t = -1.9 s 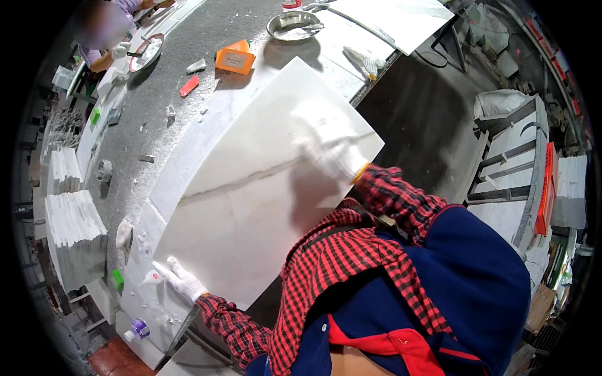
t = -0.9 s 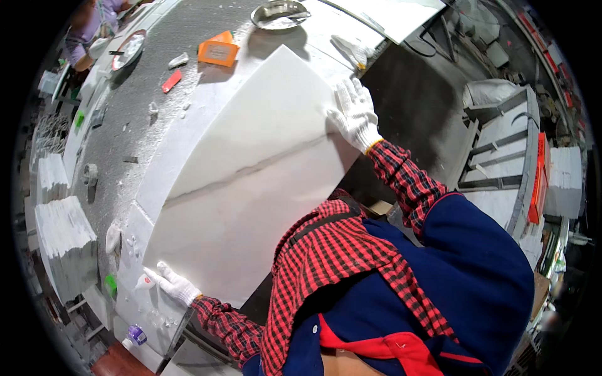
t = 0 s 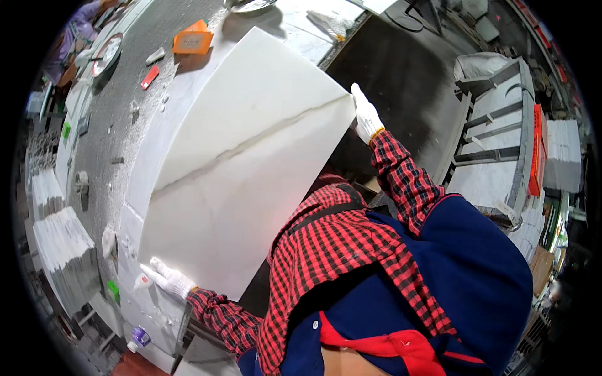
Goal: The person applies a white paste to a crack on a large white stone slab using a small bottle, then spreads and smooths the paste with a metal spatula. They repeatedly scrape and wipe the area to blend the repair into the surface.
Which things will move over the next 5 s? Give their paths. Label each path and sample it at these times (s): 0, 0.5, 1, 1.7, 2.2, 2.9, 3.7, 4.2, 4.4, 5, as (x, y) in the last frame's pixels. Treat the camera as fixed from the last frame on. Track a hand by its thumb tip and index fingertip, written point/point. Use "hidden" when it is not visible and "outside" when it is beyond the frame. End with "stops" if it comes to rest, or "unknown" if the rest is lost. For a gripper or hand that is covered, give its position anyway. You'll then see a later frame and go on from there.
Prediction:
large white veined marble slab: (240, 162) (240, 165) (235, 170) (255, 163) (260, 162) (260, 162) (264, 164) (264, 161) (264, 163) (244, 175)
left hand: (153, 260)/(144, 262) (155, 261)/(144, 265) (157, 259)/(145, 264) (246, 206)/(224, 189) (236, 198)/(210, 182) (232, 206)/(214, 184) (237, 211)/(218, 191) (242, 216)/(223, 200) (226, 234)/(216, 226) (200, 287)/(191, 291)
right hand: (357, 87)/(342, 95) (355, 84)/(339, 92) (351, 87)/(344, 97) (354, 81)/(348, 95) (357, 80)/(353, 94) (357, 78)/(352, 92) (358, 81)/(353, 91) (358, 80)/(352, 92) (357, 80)/(352, 91) (354, 48)/(350, 51)

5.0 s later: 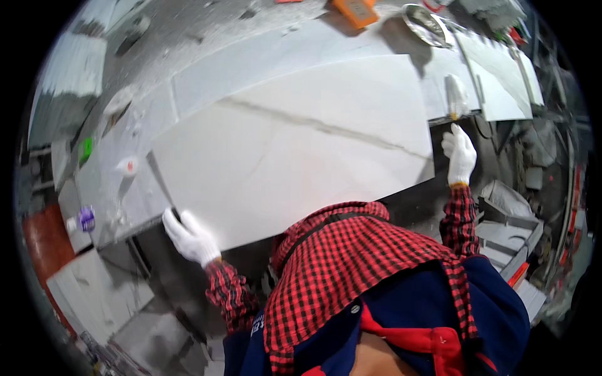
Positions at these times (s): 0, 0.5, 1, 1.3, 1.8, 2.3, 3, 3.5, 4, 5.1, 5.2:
thin metal spatula blade: hidden hidden hidden hidden hidden (436, 36) (426, 40) (439, 39) (405, 50) (290, 72) (292, 70)
right hand: (457, 127)/(450, 125) (432, 57)/(445, 44) (434, 49)/(436, 44) (444, 44)/(447, 42) (446, 38)/(448, 39) (443, 53)/(439, 44) (441, 48)/(435, 41) (443, 53)/(436, 48) (422, 59)/(414, 57) (319, 68)/(313, 63) (320, 67)/(313, 62)

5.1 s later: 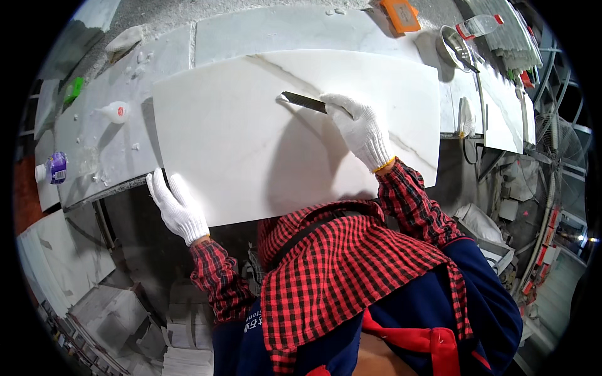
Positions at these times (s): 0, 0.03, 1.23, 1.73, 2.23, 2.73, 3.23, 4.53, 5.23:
thin metal spatula blade: (306, 102) (307, 100) (305, 88) (310, 85) (319, 83) (311, 86) (290, 100) (314, 96) (306, 95)
right hand: (333, 106)/(328, 97) (334, 105)/(329, 96) (332, 95)/(326, 87) (340, 94)/(332, 86) (349, 95)/(340, 82) (324, 109)/(321, 89) (306, 125)/(297, 102) (349, 122)/(336, 100) (331, 114)/(316, 98)

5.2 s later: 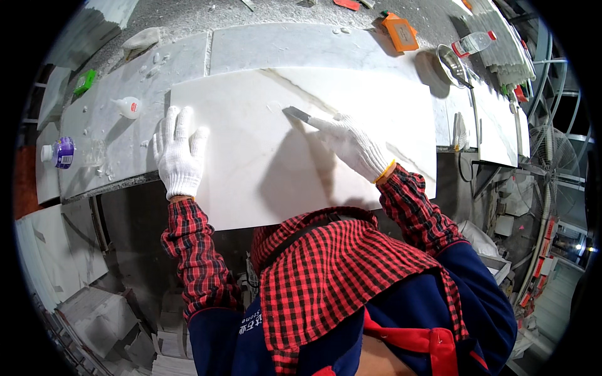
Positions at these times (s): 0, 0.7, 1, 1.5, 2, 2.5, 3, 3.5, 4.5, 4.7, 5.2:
thin metal spatula blade: (301, 116) (303, 111) (310, 121) (354, 78) stops
small white glue bottle with red label: (129, 107) (129, 107) (129, 107) (129, 107) (125, 109) (240, 136) (291, 139) (293, 137) (291, 136) (291, 136) (284, 133)
left hand: (201, 131)/(186, 110) (196, 131)/(183, 114) (188, 131)/(177, 116) (140, 133)/(121, 138) (131, 108)/(122, 117) (230, 147)/(226, 142) (278, 150)/(269, 153) (277, 145)/(270, 154) (273, 141)/(268, 151) (273, 141)/(268, 149) (262, 142)/(264, 148)
right hand: (324, 133)/(310, 118) (328, 135)/(318, 117) (340, 140)/(325, 123) (365, 100)/(366, 86) stops

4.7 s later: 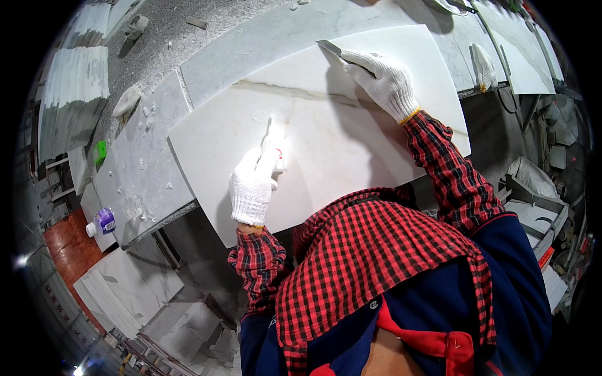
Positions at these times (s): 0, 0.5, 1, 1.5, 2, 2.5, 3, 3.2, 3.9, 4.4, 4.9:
thin metal spatula blade: (332, 49) (332, 49) (332, 49) (332, 49) (331, 49) (330, 49) (340, 50) (336, 37) (331, 123) (387, 49) (443, 10)
small white glue bottle with red label: (276, 147) (267, 146) (267, 146) (262, 146) (251, 152) (139, 173) (142, 162) (141, 169) stops
left hand: (270, 150)/(273, 156) (261, 153)/(267, 156) (260, 155)/(266, 159) (257, 154)/(261, 156) (245, 157)/(253, 154) (142, 172)/(144, 172) (154, 164)/(146, 165) (158, 187)/(145, 193) (306, 110)/(318, 119) (238, 128)/(250, 124) (203, 207)/(196, 208)
right hand: (351, 68)/(348, 54) (350, 68)/(348, 55) (350, 68)/(348, 53) (350, 68)/(348, 53) (349, 69)/(348, 55) (351, 67)/(348, 55) (357, 64)/(354, 52) (360, 48)/(354, 45) (353, 139)/(342, 117) (412, 64)/(402, 60) (452, 14)/(448, 13)

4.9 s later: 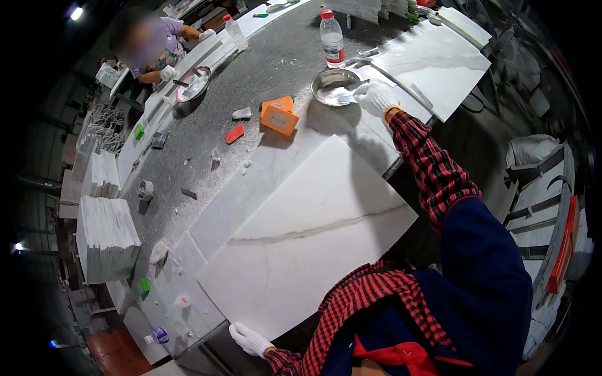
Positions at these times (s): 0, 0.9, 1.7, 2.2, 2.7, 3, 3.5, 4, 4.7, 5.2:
thin metal spatula blade: (350, 97) (296, 154) (298, 162) stops
left hand: (235, 324)/(231, 326) (231, 315)/(222, 322) (264, 279)/(240, 272) (242, 260)/(219, 253) (228, 259)/(210, 251) (216, 248)/(218, 226) (218, 240)/(215, 222) (226, 246)/(236, 223) (216, 255)/(218, 235) (259, 243)/(238, 230)
right hand: (357, 95)/(356, 95) (308, 149)/(305, 149) (312, 164)/(310, 157) stops

